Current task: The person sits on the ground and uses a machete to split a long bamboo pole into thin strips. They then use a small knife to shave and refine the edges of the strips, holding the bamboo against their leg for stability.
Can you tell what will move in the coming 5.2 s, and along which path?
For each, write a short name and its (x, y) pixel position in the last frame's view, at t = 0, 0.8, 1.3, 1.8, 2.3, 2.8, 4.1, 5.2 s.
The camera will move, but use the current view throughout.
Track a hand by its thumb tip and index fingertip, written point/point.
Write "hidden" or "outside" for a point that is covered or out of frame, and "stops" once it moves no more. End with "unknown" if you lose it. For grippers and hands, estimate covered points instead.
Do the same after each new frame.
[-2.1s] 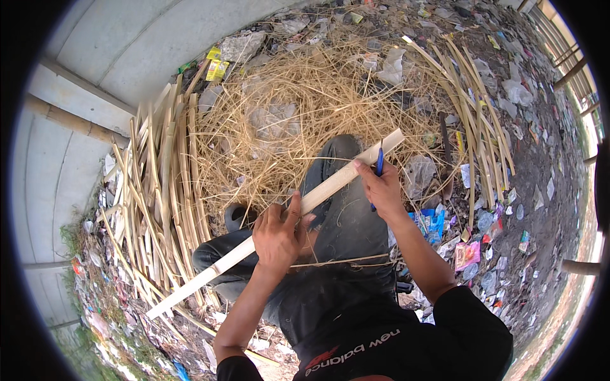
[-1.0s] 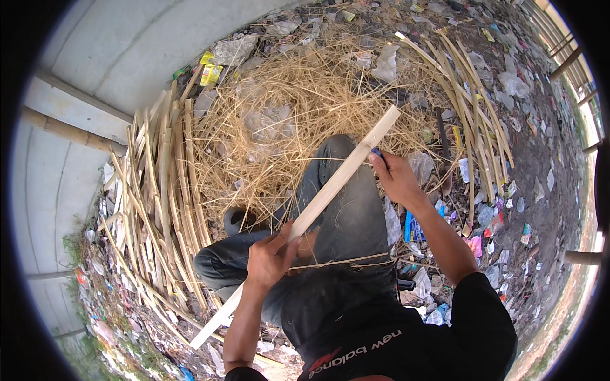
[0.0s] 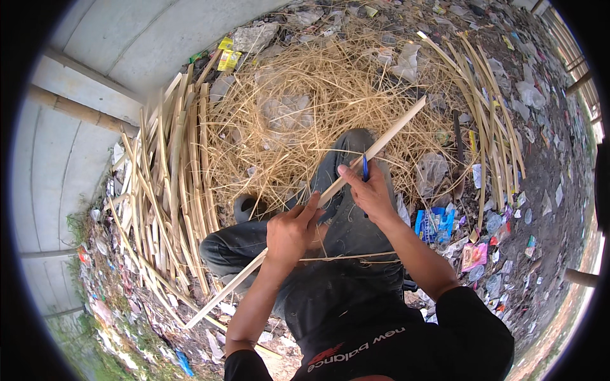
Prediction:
long flat bamboo strip: (315, 207) (351, 201) (358, 200) (317, 239) (268, 278) (291, 244) (290, 242) (307, 232)
blue utility knife: (365, 170) (382, 180) (370, 200) (368, 203) (462, 154) (458, 152) (430, 155) (389, 177)
left hand: (319, 214)/(316, 194) (332, 223)/(323, 223) (344, 219)/(333, 219) (292, 264)/(284, 264) (224, 306)/(218, 307) (249, 279)/(243, 282) (242, 275)/(235, 276) (267, 261)/(263, 259)
right hand: (346, 165)/(351, 167) (380, 185)/(383, 188) (368, 204)/(381, 213) (365, 204)/(378, 212) (461, 152)/(466, 169) (455, 152)/(458, 169) (427, 153)/(432, 171) (393, 171)/(397, 191)

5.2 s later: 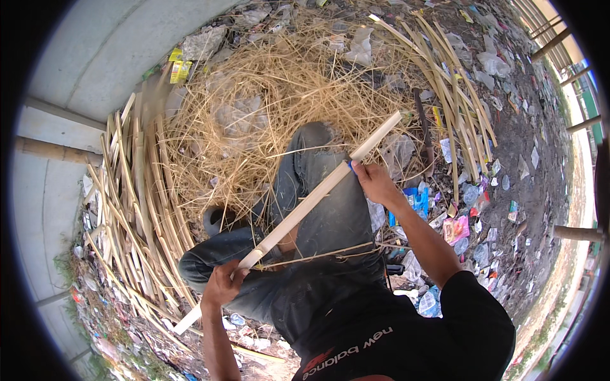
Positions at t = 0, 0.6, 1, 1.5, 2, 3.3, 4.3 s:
long flat bamboo strip: (278, 234) (315, 203) (329, 188) (322, 184) (299, 178) (265, 196) (266, 195)
blue utility knife: (353, 166) (340, 174) (343, 176) (357, 164) (322, 156) (296, 155) (297, 149)
left hand: (245, 271)/(240, 269) (299, 226)/(291, 228) (320, 206)/(311, 211) (306, 211)/(298, 210) (277, 234)/(273, 216) (255, 248)/(252, 223) (250, 260)/(245, 242)
right hand: (356, 159)/(364, 179) (344, 172)/(350, 186) (345, 174)/(355, 192) (342, 168)/(350, 177) (303, 165)/(310, 177) (287, 167)/(302, 165) (290, 157)/(308, 157)

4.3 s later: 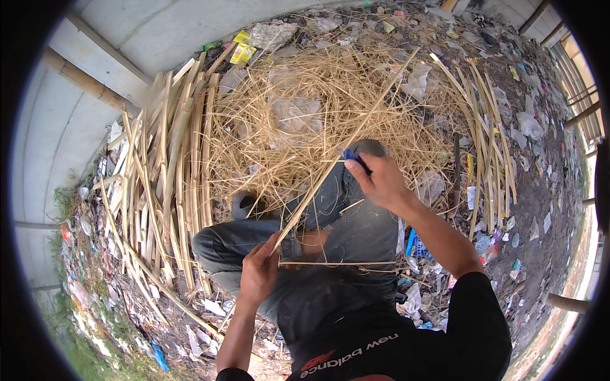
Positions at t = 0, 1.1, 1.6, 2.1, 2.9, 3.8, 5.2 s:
long flat bamboo strip: (311, 194) (289, 228) (298, 260) (262, 270) (211, 256) (257, 165) (249, 180)
blue utility knife: (355, 159) (397, 129) (318, 239) (289, 266) (235, 56) (267, 163) (262, 135)
left hand: (276, 252)/(277, 233) (282, 278)/(272, 259) (318, 286)/(286, 249) (282, 290)/(246, 250) (228, 280)/(204, 226) (273, 183)/(254, 148) (264, 212)/(256, 170)
right hand: (348, 165)/(360, 170) (391, 130)/(372, 128) (310, 261)/(310, 235) (281, 280)/(301, 245) (224, 58)/(250, 61) (263, 146)/(291, 148) (242, 137)/(275, 143)

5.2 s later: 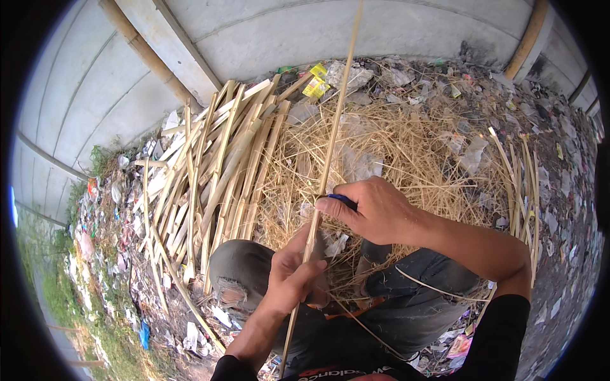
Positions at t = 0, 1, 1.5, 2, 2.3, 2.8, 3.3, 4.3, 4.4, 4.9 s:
long flat bamboo strip: (313, 233) (305, 238) (315, 232) (314, 223) (310, 222) (314, 218) (313, 214) (346, 269) (357, 273) (465, 193)
blue utility knife: (339, 200) (329, 262) (342, 186) (333, 225) (325, 223) (331, 219) (336, 214) (398, 196) (432, 183) (524, 221)
left hand: (321, 266)/(321, 224) (311, 272)/(316, 232) (308, 277)/(323, 235) (310, 273)/(326, 226) (307, 270)/(317, 240) (310, 268)/(319, 228) (316, 262)/(319, 222) (324, 293)/(345, 270) (326, 296)/(347, 284) (444, 232)/(487, 220)
right hand: (323, 201)/(346, 208) (314, 279)/(339, 263) (333, 188)/(347, 201) (326, 216)/(343, 220) (315, 231)/(330, 231) (316, 243)/(353, 256) (313, 239)/(335, 233) (393, 209)/(387, 186) (415, 212)/(413, 184) (509, 219)/(515, 217)

